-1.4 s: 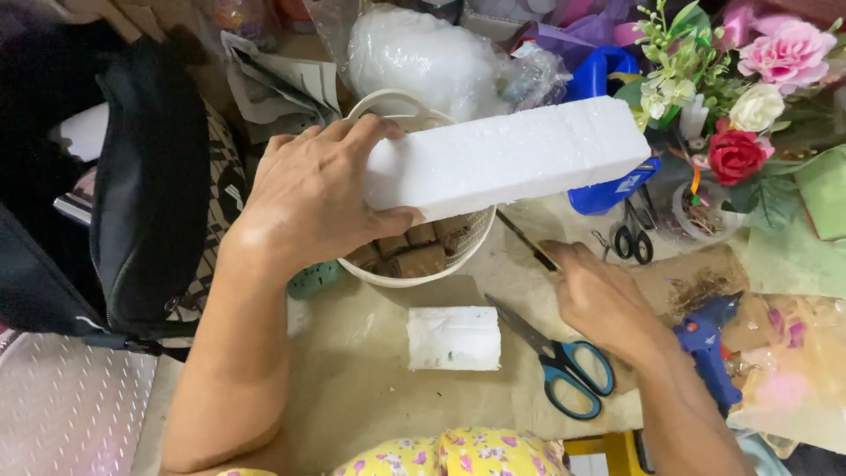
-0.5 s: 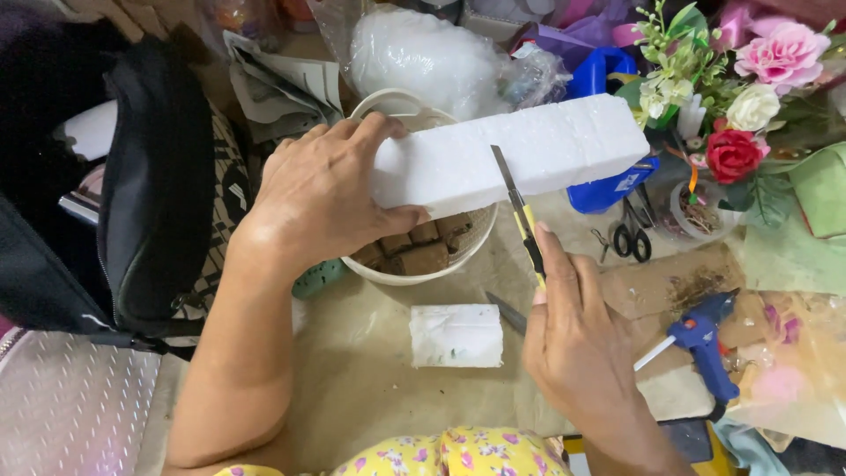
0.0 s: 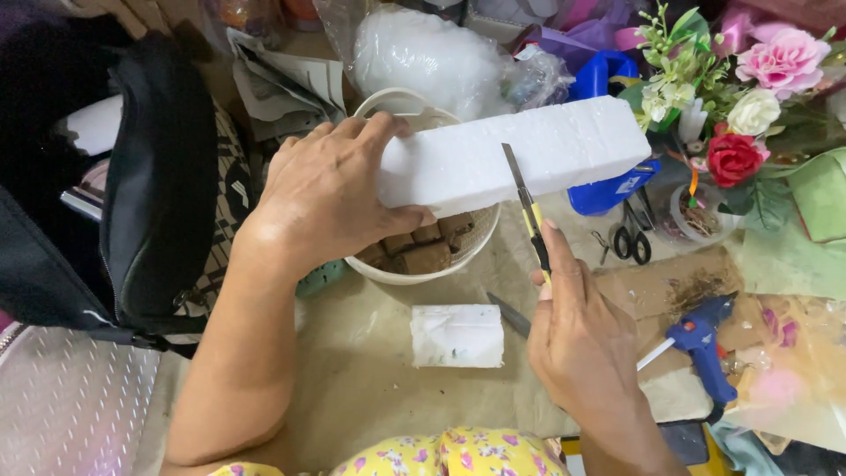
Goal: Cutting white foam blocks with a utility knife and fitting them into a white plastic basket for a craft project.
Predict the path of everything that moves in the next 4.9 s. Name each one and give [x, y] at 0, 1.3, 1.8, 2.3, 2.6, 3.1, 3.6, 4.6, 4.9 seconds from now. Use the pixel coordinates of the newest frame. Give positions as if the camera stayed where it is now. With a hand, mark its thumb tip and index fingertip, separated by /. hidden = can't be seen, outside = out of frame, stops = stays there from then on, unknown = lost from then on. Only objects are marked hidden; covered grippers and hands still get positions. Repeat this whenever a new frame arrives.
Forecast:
yellow utility knife: [533, 222] [535, 181] [546, 174] [524, 170] [523, 163] [528, 161] [518, 158] [519, 175] [526, 183]
left hand: [421, 218]/[396, 142] [478, 202]/[479, 139] [478, 204]/[481, 136] [482, 203]/[477, 135] [486, 204]/[463, 146] [487, 205]/[463, 145] [487, 204]/[463, 148] [485, 196]/[461, 148] [485, 195]/[460, 145]
right hand: [556, 293]/[551, 226] [579, 242]/[552, 175] [585, 245]/[557, 175] [581, 236]/[542, 170] [581, 229]/[538, 168] [590, 223]/[544, 161] [577, 213]/[533, 155] [578, 240]/[533, 193] [582, 256]/[539, 202]

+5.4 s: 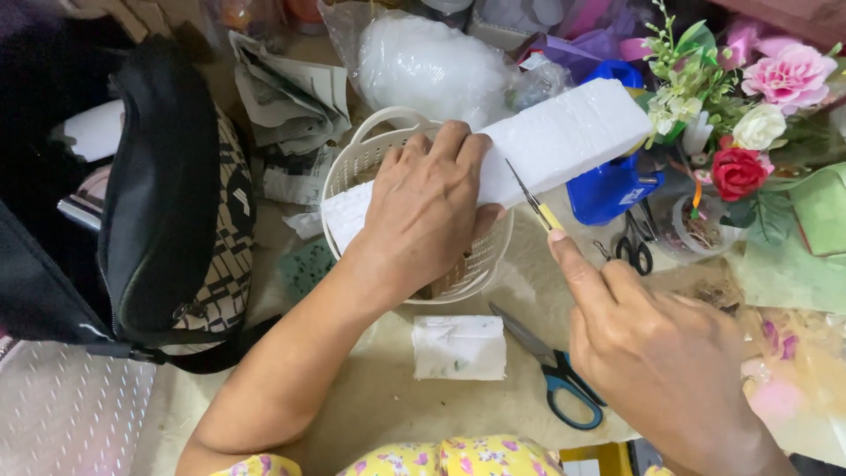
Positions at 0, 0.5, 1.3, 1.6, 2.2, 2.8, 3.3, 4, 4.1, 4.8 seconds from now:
long white foam block: [489, 167] [487, 165] [487, 158] [488, 157] [490, 152] [507, 163] [503, 165] [494, 166] [493, 165] [495, 159]
yellow utility knife: [547, 216] [548, 224] [541, 222] [550, 225] [550, 215] [566, 216] [558, 208] [559, 208] [564, 216] [543, 210]
left hand: [495, 208]/[474, 159] [494, 206]/[474, 151] [498, 201]/[474, 147] [497, 203]/[476, 142] [495, 193]/[473, 136] [496, 229]/[485, 145] [496, 220]/[479, 150] [482, 203]/[463, 160] stops
right hand: [599, 295]/[557, 236] [584, 281]/[565, 223] [576, 285]/[552, 229] [601, 296]/[566, 237] [609, 270]/[569, 222] [627, 278]/[587, 222] [608, 267]/[575, 217] [613, 269]/[578, 218] [629, 294]/[587, 222] [590, 284]/[559, 221]

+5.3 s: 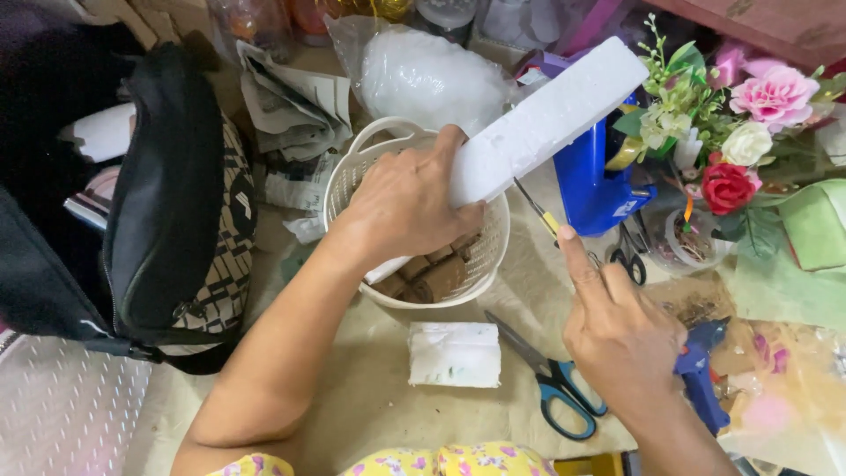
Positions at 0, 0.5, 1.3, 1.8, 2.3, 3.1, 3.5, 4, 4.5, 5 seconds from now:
yellow utility knife: [550, 222] [537, 215] [555, 205] [554, 217] [555, 204] [541, 199] [552, 202] [547, 195] [579, 205] [557, 202]
left hand: [479, 209]/[454, 156] [477, 207]/[455, 154] [485, 210]/[476, 149] [451, 215]/[446, 129] [451, 196]/[446, 126] [469, 219]/[448, 121] [485, 217]/[459, 131] [473, 224]/[467, 140] [486, 219]/[462, 153] [485, 217]/[463, 154]
right hand: [617, 296]/[568, 232] [584, 288]/[551, 227] [610, 261]/[569, 209] [620, 284]/[573, 223] [623, 276]/[574, 210] [604, 272]/[554, 205] [613, 276]/[572, 209] [619, 268]/[567, 198] [669, 286]/[606, 205] [637, 281]/[575, 207]

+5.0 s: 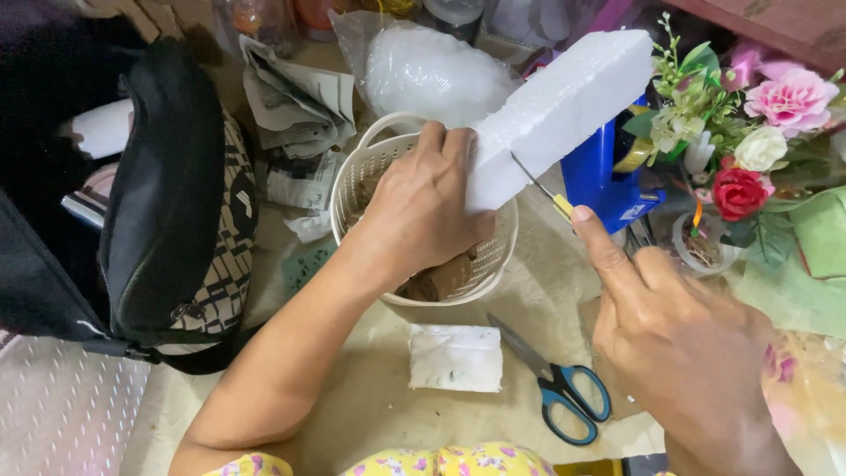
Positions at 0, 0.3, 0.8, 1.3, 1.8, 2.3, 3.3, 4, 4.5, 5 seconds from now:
long white foam block: [497, 160] [496, 159] [491, 160] [483, 154] [482, 150] [494, 158] [486, 153] stops
yellow utility knife: [563, 206] [546, 197] [549, 202] [536, 191] [530, 185] [555, 194] [572, 215] [537, 192] [527, 186] [534, 189]
left hand: [488, 219]/[467, 155] [487, 217]/[467, 150] [485, 211]/[467, 141] [476, 198]/[458, 130] [479, 203]/[459, 124] [475, 224]/[478, 135] [468, 201]/[454, 136] [473, 204]/[452, 147] stops
right hand: [643, 289]/[581, 211] [616, 273]/[564, 201] [624, 280]/[563, 205] [593, 261]/[549, 200] [566, 236]/[539, 194] [639, 258]/[577, 197] [637, 275]/[594, 220] [609, 264]/[553, 198] [592, 252]/[540, 189] [595, 241]/[547, 188]

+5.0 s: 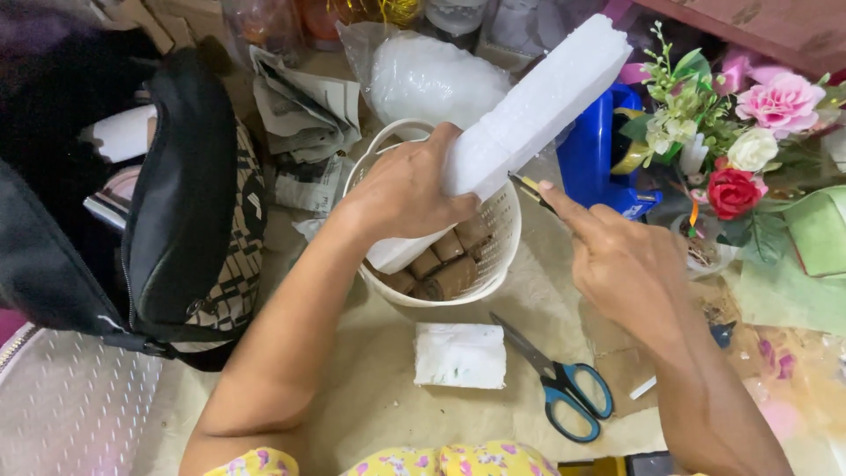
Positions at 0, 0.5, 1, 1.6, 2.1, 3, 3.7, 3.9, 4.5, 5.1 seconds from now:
long white foam block: [485, 153] [458, 199] [438, 216] [451, 214] [441, 217] stops
small white foam block: [460, 356] [460, 356] [460, 356] [460, 356] [460, 356] [460, 356] [440, 351] [502, 268] [406, 174] [397, 185]
yellow utility knife: [533, 189] [582, 217] [594, 238] [590, 244] [608, 250] [625, 241] [616, 236] [617, 238] [605, 244] [603, 246]
left hand: [471, 204]/[452, 147] [477, 218]/[472, 151] [452, 176]/[437, 167] [472, 248]/[465, 152] [469, 199]/[448, 112] [342, 166]/[340, 150] [524, 383]/[529, 362] [519, 289]/[520, 215] [415, 132]/[401, 108] [414, 141]/[396, 120]
right hand: [592, 239]/[546, 188] [628, 248]/[593, 201] [638, 272]/[610, 227] [626, 277]/[605, 235] [639, 286]/[629, 236] [640, 278]/[634, 253] [630, 272]/[623, 247] [630, 272]/[623, 248] [619, 276]/[610, 252] [617, 276]/[608, 254]

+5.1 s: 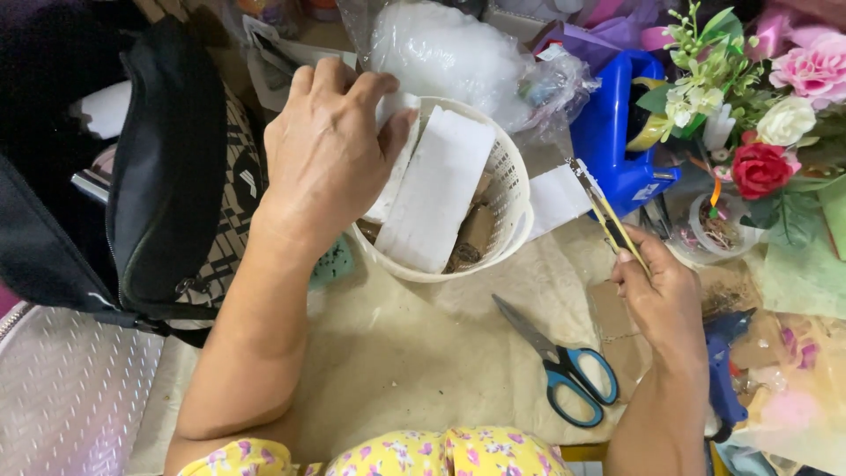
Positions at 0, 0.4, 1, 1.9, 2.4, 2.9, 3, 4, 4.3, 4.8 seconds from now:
long white foam block: [436, 189] [436, 189] [436, 189] [436, 189] [436, 189] [439, 188] [436, 187] [460, 181] stops
small white foam block: [393, 159] [393, 148] [401, 131] [412, 155] [412, 157] [385, 166] [384, 167] [395, 177] stops
medium white foam piece: [558, 198] [558, 198] [558, 198] [558, 198] [558, 198] [558, 198] [558, 198] [570, 188] [558, 190] [552, 230]
yellow utility knife: [611, 223] [608, 223] [535, 211] [517, 194] [519, 197] [523, 192] [550, 184] [672, 229] [665, 233] [646, 227]
white plastic basket: [440, 190] [440, 190] [440, 190] [440, 190] [440, 190] [436, 187] [435, 188] [432, 198] [399, 179] [402, 179]
left hand: [405, 109]/[387, 88] [409, 122]/[382, 95] [405, 149]/[391, 78] [465, 175]/[414, 89] [461, 176]/[411, 95] [388, 149]/[368, 80] [386, 149]/[375, 87] [569, 259]/[587, 213] [522, 204]/[535, 168] [495, 276]/[528, 221]
right hand: [625, 255]/[616, 232] [623, 255]/[615, 230] [568, 248]/[541, 194] [567, 220]/[520, 184] [571, 220]/[521, 184] [569, 219]/[525, 179] [585, 218]/[553, 166] [665, 258]/[665, 240] [665, 265]/[663, 249] [647, 261]/[648, 240]

